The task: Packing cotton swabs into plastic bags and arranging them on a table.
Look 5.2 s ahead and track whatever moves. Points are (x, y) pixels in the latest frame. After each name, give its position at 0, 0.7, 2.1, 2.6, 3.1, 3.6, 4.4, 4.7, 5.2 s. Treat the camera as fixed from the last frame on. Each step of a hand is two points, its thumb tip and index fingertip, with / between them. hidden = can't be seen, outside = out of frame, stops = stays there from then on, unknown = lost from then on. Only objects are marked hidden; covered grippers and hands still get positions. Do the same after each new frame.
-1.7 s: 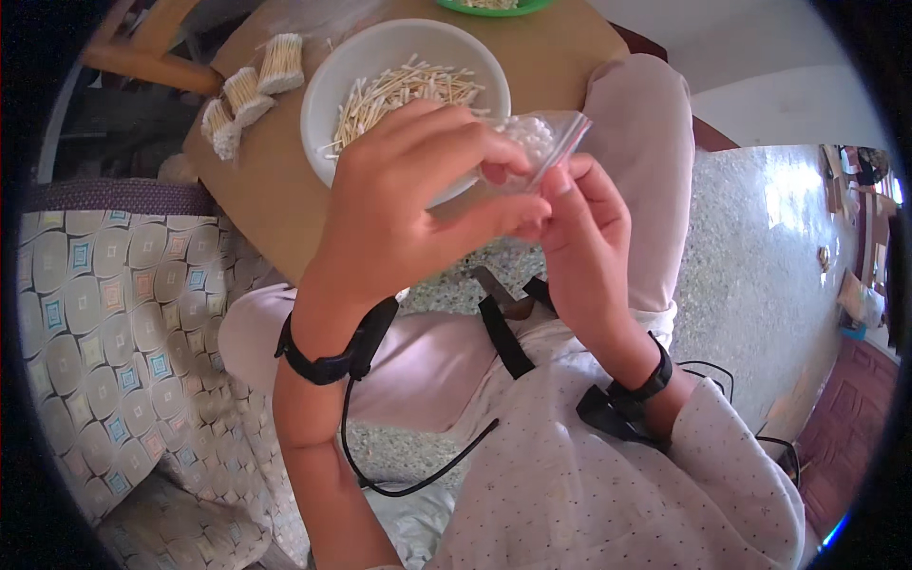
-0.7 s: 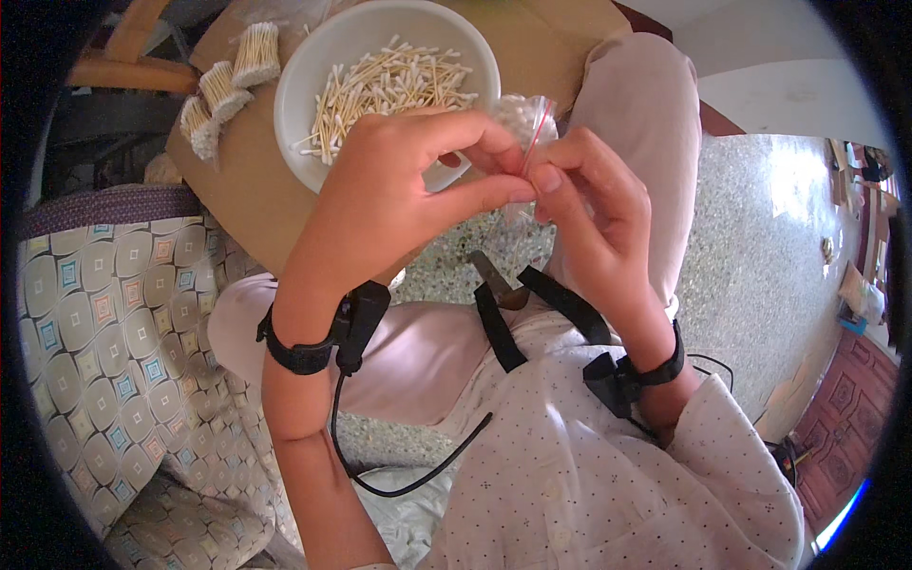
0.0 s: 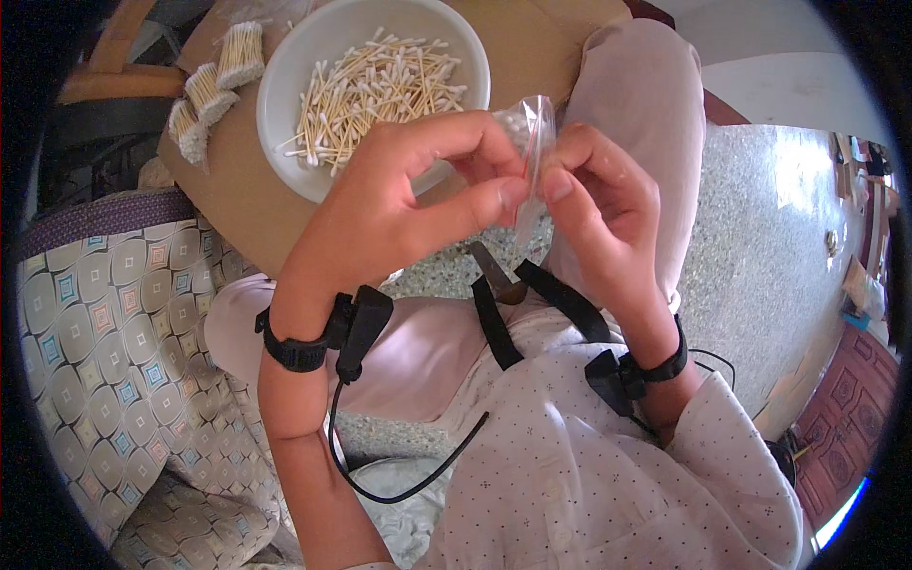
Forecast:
clear bag filled with cotton swabs: (524, 140) (460, 220) outside (301, 148) (365, 182) (355, 197) (256, 1) (188, 39) (224, 64)
left hand: (519, 196)/(492, 199) (405, 240)/(409, 244) (211, 110)/(175, 97) (381, 199)/(286, 42) (423, 244)/(359, 110) (422, 244)/(356, 138) (266, 199)/(248, 99) (215, 135)/(241, 103) (228, 123)/(261, 94)
right hand: (543, 182)/(543, 186) (458, 249)/(443, 139) outside (314, 73)/(317, 7) (384, 52)/(368, 19) (396, 34)/(338, 41) outside (204, 36)/outside (236, 36)/outside

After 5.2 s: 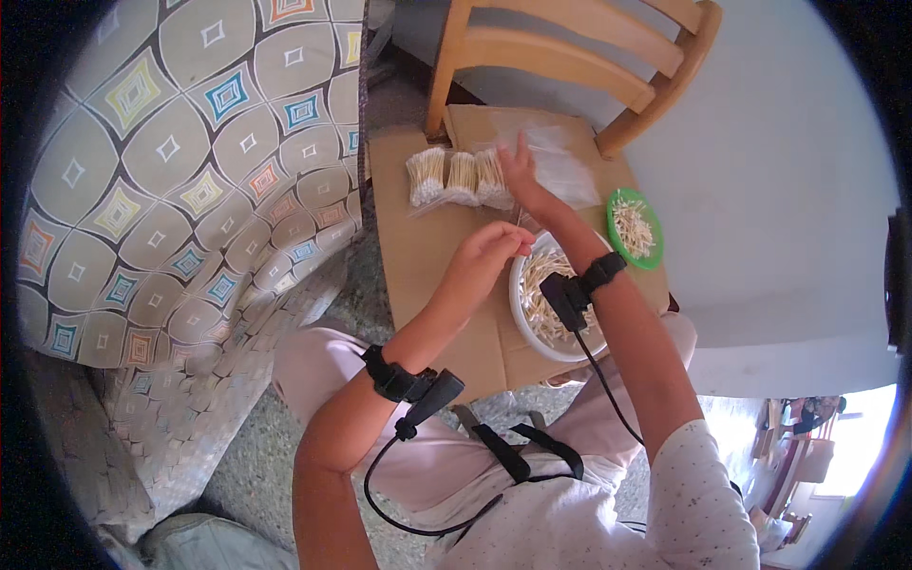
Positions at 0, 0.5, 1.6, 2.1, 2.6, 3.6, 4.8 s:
empty clear plastic bag: hidden hidden (540, 179) (547, 170) (549, 200) (554, 285) (538, 290)
left hand: (521, 234)/(538, 239) (404, 202)/(430, 205) (374, 433)/(330, 408) (388, 432)/(347, 407) (414, 400)/(375, 375) (427, 409)/(401, 381) (497, 326)/(471, 291)
right hand: (499, 154)/(522, 127) (690, 560)/(678, 546) (557, 186)/(570, 174) (553, 162)/(549, 162) (614, 135)/(602, 125) (565, 284)/(560, 277) (572, 307)/(578, 299)

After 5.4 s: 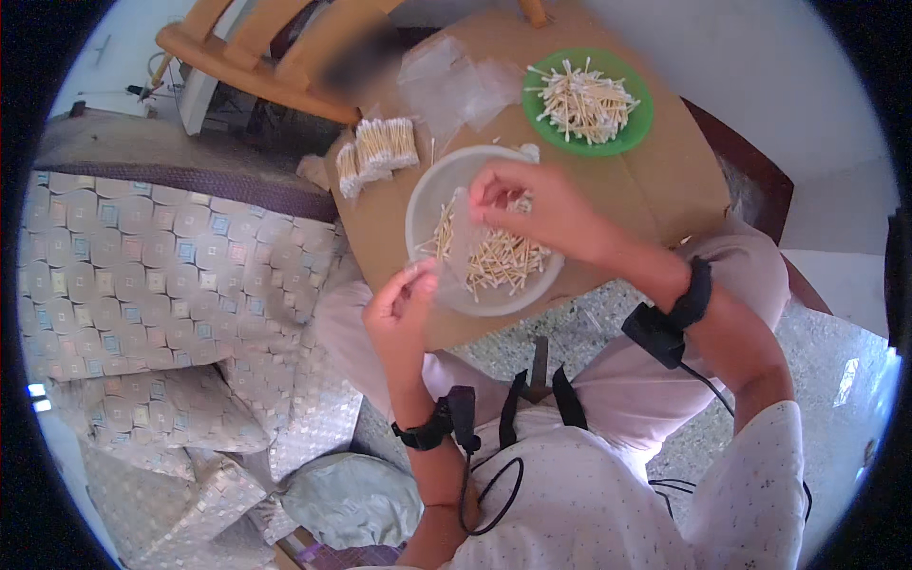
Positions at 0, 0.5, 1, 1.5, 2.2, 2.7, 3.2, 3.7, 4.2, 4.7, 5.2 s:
empty clear plastic bag: (450, 245) (429, 253) (422, 249) (362, 263) (419, 297) stops
bunch of loose cotton swabs: (494, 249) (494, 249) (494, 249) (474, 243) (472, 222) (468, 223) (464, 209) (445, 200) (482, 215) (500, 227) (492, 212)
left hand: (428, 280)/(421, 262) (381, 273)/(394, 270) (371, 266)/(377, 252) (339, 296)/(343, 281) (407, 316)/(363, 292) (474, 274)/(418, 202) (478, 255)/(430, 189) (402, 215)/(378, 194) (449, 201)/(442, 170) (432, 212)/(429, 193) (445, 197)/(469, 183)
right hand: (476, 219)/(476, 208) (478, 215)/(482, 210) (473, 216)/(483, 222) (509, 270)/(452, 222) (511, 243)/(455, 179) (516, 245)/(464, 189) (499, 227)/(457, 185) (480, 226)/(451, 167) (481, 245)/(451, 162) (457, 194)/(460, 155) (491, 144)/(469, 161)

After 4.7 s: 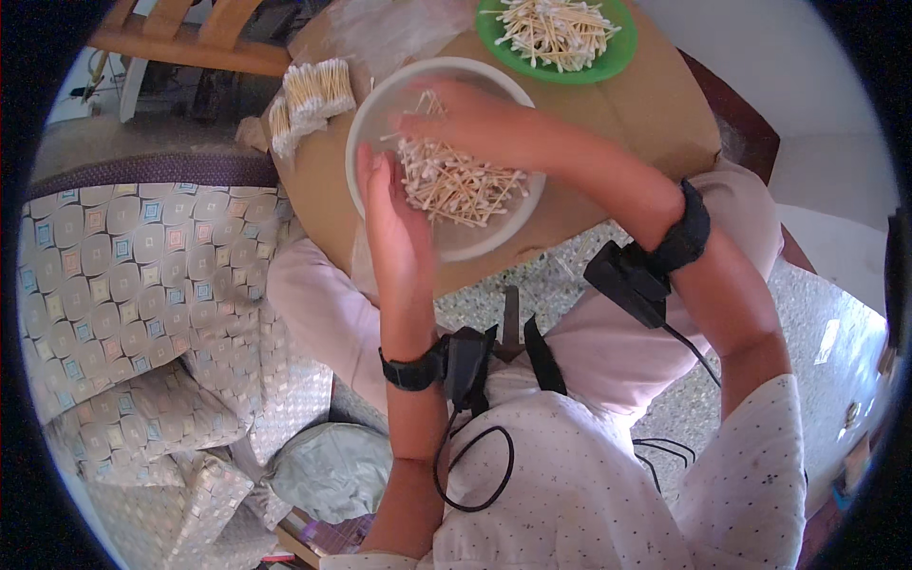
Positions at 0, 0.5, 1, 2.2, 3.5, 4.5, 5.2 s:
bunch of loose cotton swabs: (453, 174) (444, 157) (415, 128) (415, 139) stops
white plastic bowl: (445, 160) (445, 160) (445, 160) (445, 160) (447, 114) (377, 145) (377, 145)
single cotton swab: hidden hidden hidden (360, 160) hidden (362, 120) (375, 131)
left hand: (372, 164)/(371, 143) (387, 145)/(416, 127) (388, 136)/(352, 111) (375, 178)/(292, 130) (356, 138)/(355, 112) (337, 135)/(347, 130) (340, 140)/(351, 130)
right hand: (398, 139)/(403, 96) (438, 79)/(414, 101) (417, 62)/(380, 83) (357, 106)/(309, 74) (432, 99)/(441, 86) (407, 123)/(412, 110) (407, 130)/(413, 116)

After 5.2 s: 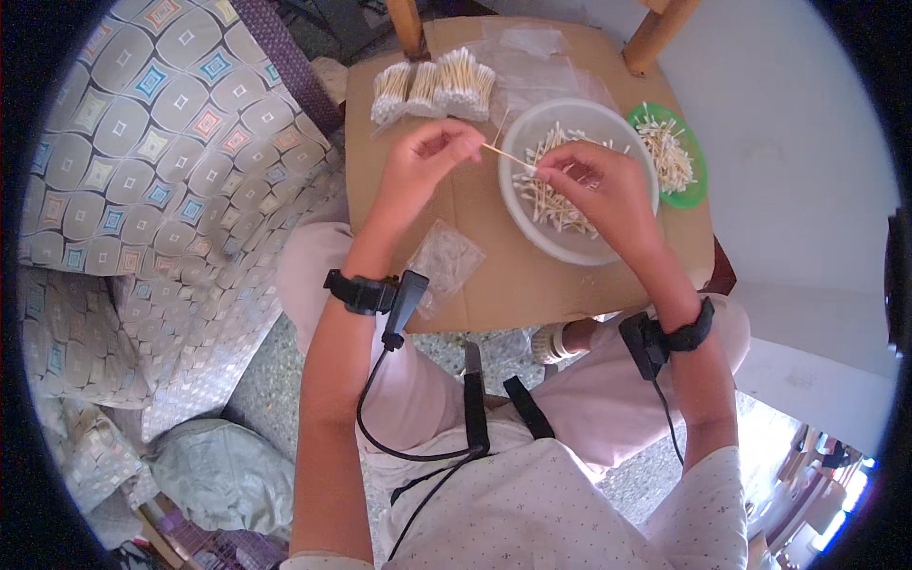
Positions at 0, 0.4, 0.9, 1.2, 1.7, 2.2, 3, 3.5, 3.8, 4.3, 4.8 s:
single cotton swab: (509, 155) (451, 153) (458, 159) (474, 173) hidden hidden (458, 179) (460, 183) (452, 181) stops
single cotton swab: hidden hidden hidden hidden (497, 168) (492, 161) (463, 160) (459, 158) (464, 169) (468, 163) (477, 163)
left hand: (470, 141)/(476, 138) (435, 136)/(430, 135) (435, 125)/(439, 116) (484, 156)/(488, 139) (506, 188)/(496, 173) (492, 176)/(486, 164) (435, 171)/(434, 153) (451, 174)/(446, 164) (447, 174)/(445, 168) (448, 174)/(447, 161) (450, 173)/(441, 156)
right hand: (547, 173)/(548, 164) (567, 171)/(568, 163) (573, 168)/(572, 157) (551, 165)/(550, 144) (501, 152)/(501, 128) (495, 161)/(498, 137) (505, 196)/(497, 164) (480, 180)/(482, 169) (488, 175)/(491, 171) (490, 178)/(496, 169) (488, 175)/(499, 171)

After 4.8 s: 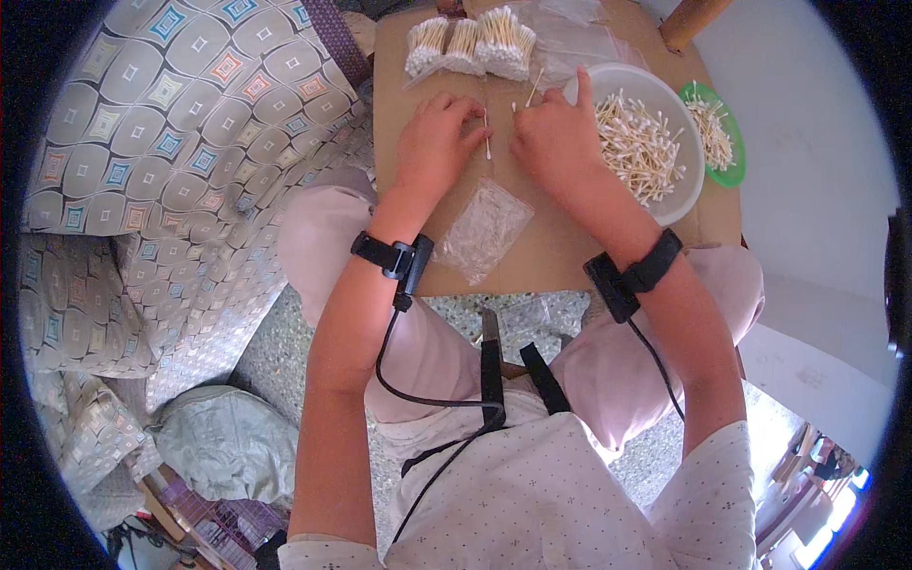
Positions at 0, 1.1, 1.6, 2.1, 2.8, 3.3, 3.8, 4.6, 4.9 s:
single cotton swab: hidden hidden hidden (526, 113) (498, 77) (472, 69) (484, 90) (502, 138) (501, 137)
left hand: (485, 131)/(476, 114) (526, 134)/(523, 114) (500, 97)/(493, 73) (511, 111)/(514, 94) (495, 99)/(501, 95) (470, 85)/(469, 78) (476, 103)/(476, 89) (493, 145)/(491, 135) (493, 145)/(494, 133)
right hand: (524, 136)/(535, 133) (610, 126)/(611, 116) (587, 70)/(590, 64) (519, 79)/(514, 70) (517, 71)/(520, 67) (533, 120)/(542, 115) (528, 109)/(540, 109) (546, 87)/(566, 93) (553, 87)/(572, 82)

